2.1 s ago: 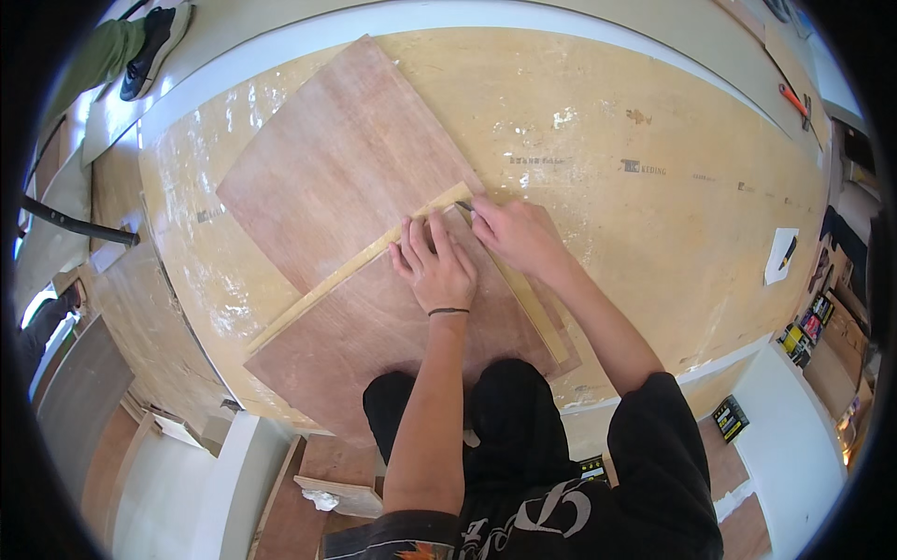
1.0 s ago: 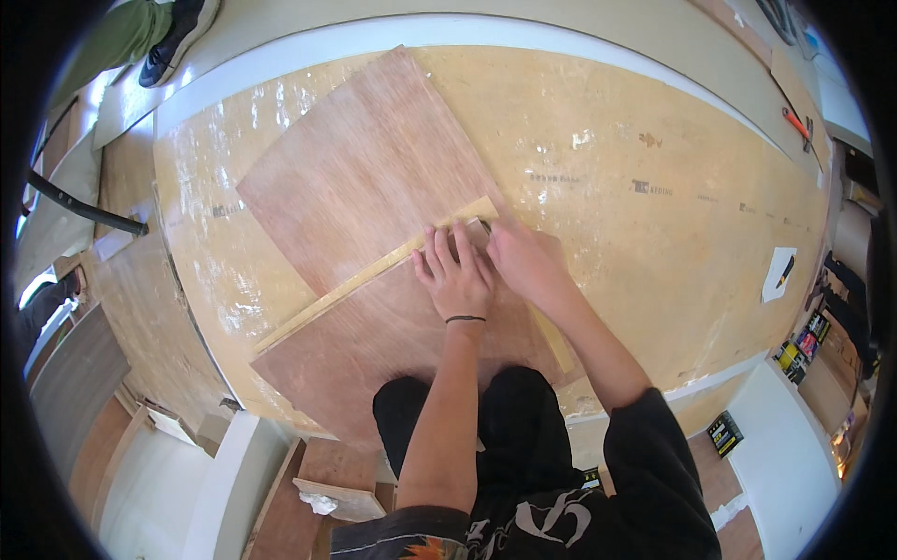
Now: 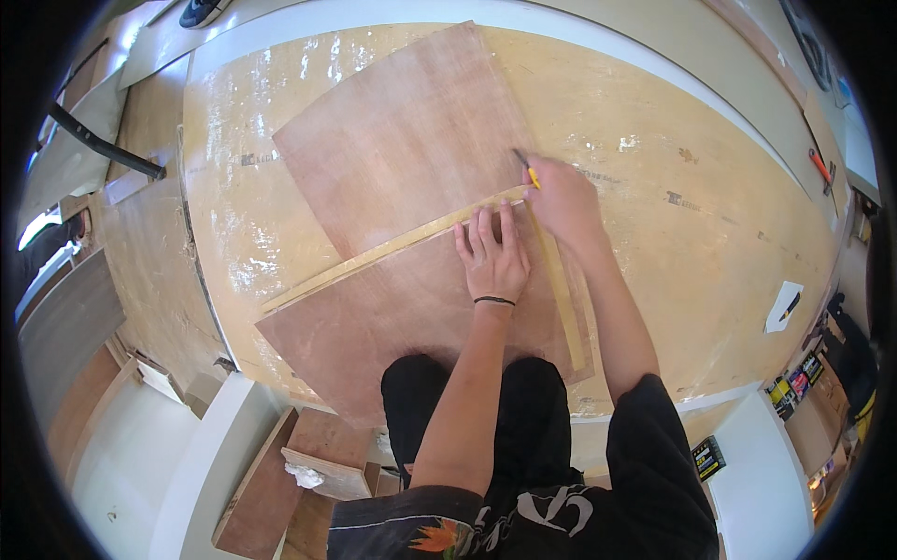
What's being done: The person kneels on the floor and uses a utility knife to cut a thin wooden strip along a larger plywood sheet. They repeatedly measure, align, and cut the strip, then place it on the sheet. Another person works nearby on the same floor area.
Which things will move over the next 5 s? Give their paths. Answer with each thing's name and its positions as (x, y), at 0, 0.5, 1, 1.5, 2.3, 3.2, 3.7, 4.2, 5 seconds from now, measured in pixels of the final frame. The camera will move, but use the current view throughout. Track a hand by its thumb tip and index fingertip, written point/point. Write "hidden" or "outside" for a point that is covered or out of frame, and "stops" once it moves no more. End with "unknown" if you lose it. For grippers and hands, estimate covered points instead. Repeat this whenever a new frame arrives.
yellow utility knife: (533, 176) (586, 167) (669, 475) outside (629, 530) (590, 462) hidden hidden hidden
thin wooden veneer strip: (442, 225) (454, 168) (592, 239) (677, 541) (687, 453) (655, 479) (655, 479) hidden hidden
thick veneered plywood panel: (413, 308) (413, 308) (413, 308) (413, 308) (413, 308) (387, 256) (404, 250) (417, 238) (419, 377)
left hand: (513, 235)/(501, 202) (514, 237)/(502, 202) (508, 227)/(496, 193) (533, 256)/(518, 214) (507, 449)/(517, 430) (328, 344)/(316, 334) (309, 366)/(297, 366) (311, 346)/(317, 337) (361, 490)/(378, 485)
right hand: (530, 191)/(534, 178) (544, 138)/(553, 134) (726, 311)/(741, 293) (718, 549)/(734, 535) (663, 485)/(668, 478) (595, 421)/(602, 416) (598, 451)/(606, 452) (592, 423)/(606, 420) (543, 409)/(528, 387)

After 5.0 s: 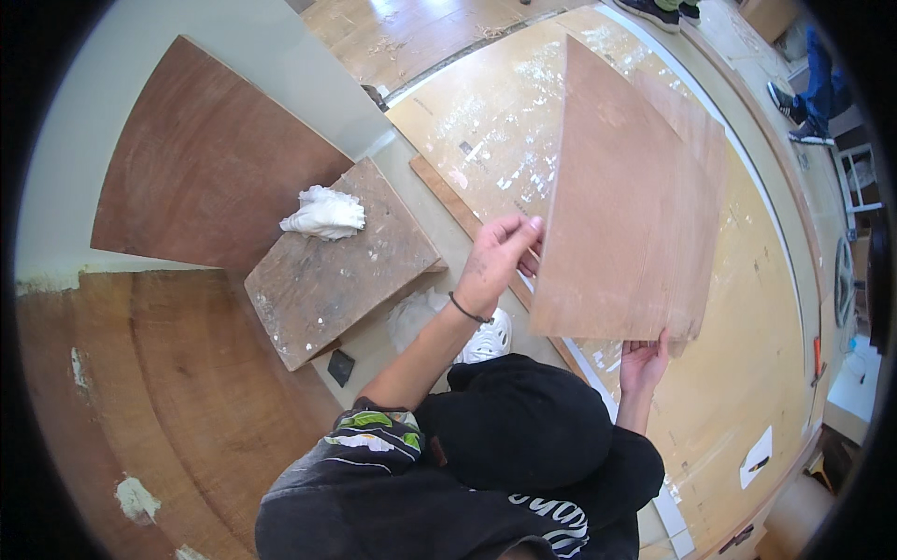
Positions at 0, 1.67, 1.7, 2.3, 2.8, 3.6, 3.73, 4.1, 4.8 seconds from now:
thick veneered plywood panel: (624, 217) (623, 241) (619, 240) (730, 240) (738, 277) (769, 289) (827, 291) (856, 264) (796, 221)
left hand: (537, 218)/(545, 241) (506, 209)/(517, 210) (506, 209)/(509, 209) (486, 149)/(508, 135) (486, 157)/(517, 146) (557, 108)/(583, 108) (604, 85)/(603, 78) (680, 7)/(680, 9) (589, 203)/(611, 195)
right hand: (669, 331)/(655, 316) (668, 308)/(654, 295) (665, 305)/(652, 293) (752, 367)/(750, 325) (750, 393)/(748, 341) (754, 434)/(760, 386) (775, 470)/(784, 426) unknown

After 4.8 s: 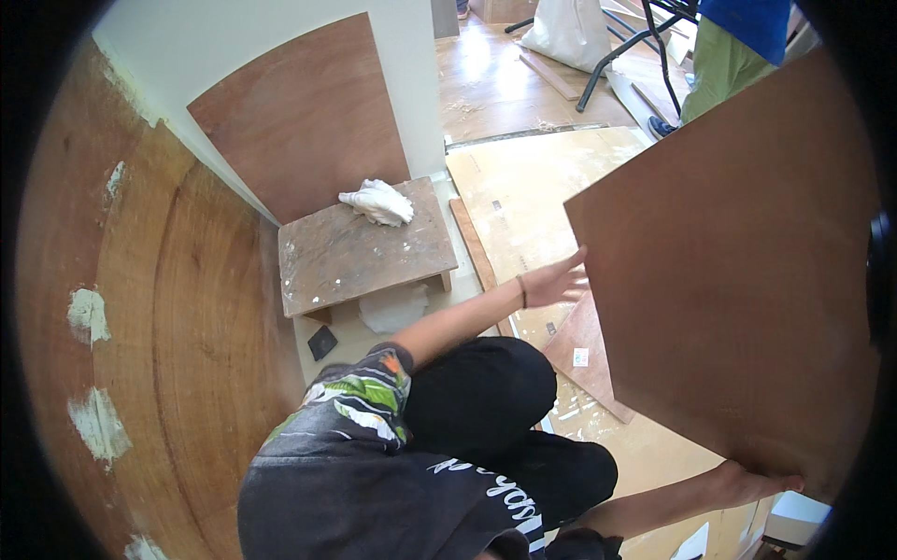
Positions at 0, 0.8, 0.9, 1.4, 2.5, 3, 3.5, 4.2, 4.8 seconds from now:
thick veneered plywood panel: (736, 280) (546, 31) (518, 30) (598, 59) (648, 312) (636, 288) (645, 280) (681, 313) (687, 330)
right hand: (805, 487)/(808, 464) (583, 141)/(564, 122) (529, 133)/(507, 116) (691, 212)/(779, 235) (684, 368)/(712, 363) (676, 371)/(704, 361) (681, 366)/(698, 356) (707, 346)/(721, 339) (730, 388)/(746, 380)

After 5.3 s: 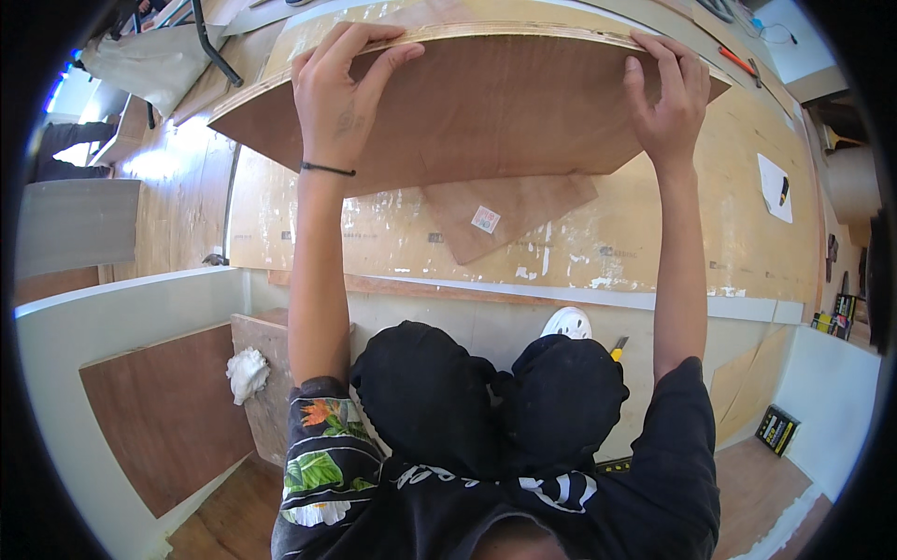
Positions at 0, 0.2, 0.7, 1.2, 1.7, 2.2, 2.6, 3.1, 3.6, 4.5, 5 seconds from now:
thick veneered plywood panel: (484, 109) (482, 101) (458, 147) (465, 272) (465, 274) (469, 177) (326, 162) (206, 271) (192, 374) (221, 386) (226, 380)
left hand: (416, 48)/(397, 39) (410, 39)/(389, 31) (166, 193)/(168, 178) (252, 325)/(271, 294) (252, 325)/(271, 295) (228, 209)/(262, 205) (123, 325)/(140, 314) (136, 480)/(141, 464) (190, 533)/(186, 518) (212, 514)/(216, 500) (198, 450)/(184, 450)
right hand: (632, 58)/(636, 35) (624, 45)/(630, 24) (623, 143)/(653, 103) (639, 287)/(659, 283) (635, 290)/(661, 274) (635, 188)/(663, 166) (408, 104)/(420, 40) (121, 183)/(81, 162) (126, 348)/(103, 321) (173, 371)/(156, 353) (175, 367)/(156, 349)

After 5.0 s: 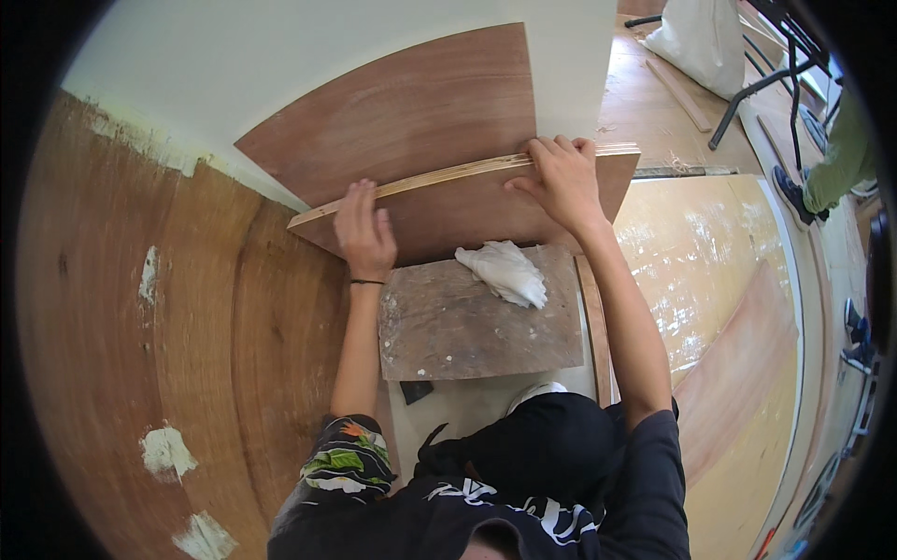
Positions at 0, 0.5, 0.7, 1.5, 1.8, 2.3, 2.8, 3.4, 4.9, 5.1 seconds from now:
thin wooden veneer strip: hidden hidden hidden outside outside outside outside outside (798, 354) (734, 214)
thick veneered plywood panel: (455, 213) (478, 202) (586, 241) stops
left hand: (381, 210)/(372, 186) (392, 203)/(377, 180) (446, 234)/(429, 212) (672, 459)/(675, 442) (646, 496)/(645, 479) (629, 514)/(626, 499) (624, 520)/(623, 506) (642, 532)/(645, 520) (391, 231)/(379, 220) (314, 242)/(297, 248)
right hand: (512, 184)/(530, 153) (625, 236)/(652, 198) (712, 378)/(747, 371) (535, 553)/outside outside outside outside outside (789, 393)/(798, 364) (718, 223)/(713, 235)

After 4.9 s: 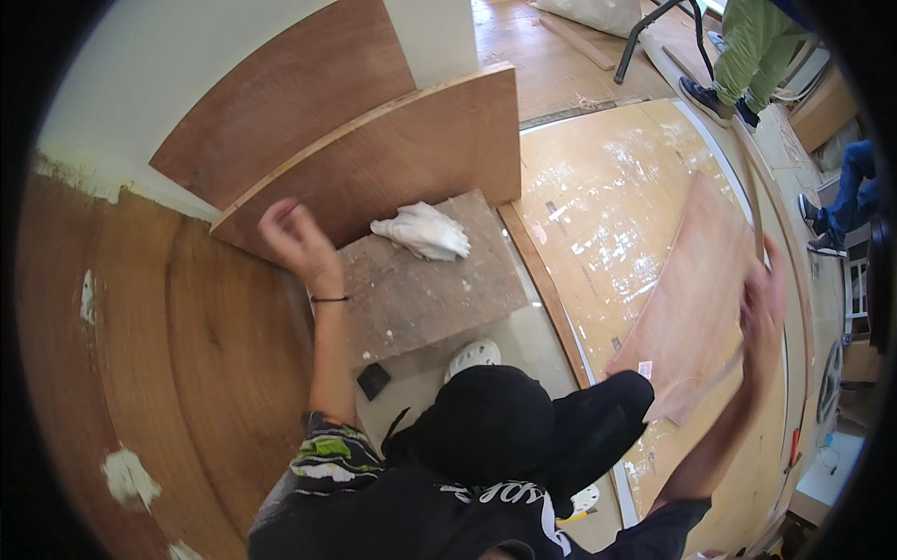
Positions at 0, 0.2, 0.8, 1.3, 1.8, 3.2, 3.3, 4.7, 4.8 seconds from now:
thin wooden veneer strip: (755, 224) (634, 103) (568, 112) (488, 63) (498, 60) (654, 64) (650, 58) (553, 86) (561, 86)
thick veneered plywood panel: (385, 161) (385, 161) (385, 161) (353, 196) (358, 191) (451, 153) stops
left hand: (298, 211)/(285, 204) (239, 253)/(226, 266) (254, 246)/(237, 243) (486, 94)/(479, 65) (479, 85)/(473, 77) (602, 32)/(594, 19) (609, 38)/(593, 27) (501, 34)/(478, 27) (509, 39)/(486, 29)
right hand: (761, 257)/(759, 230) (622, 120)/(623, 135) (572, 27)/(554, 52) (538, 61)/(536, 61) (551, 61)/(554, 66) (625, 83)/(626, 71) (581, 90)/(590, 69) (510, 201)/(502, 187) (509, 200)/(501, 185)

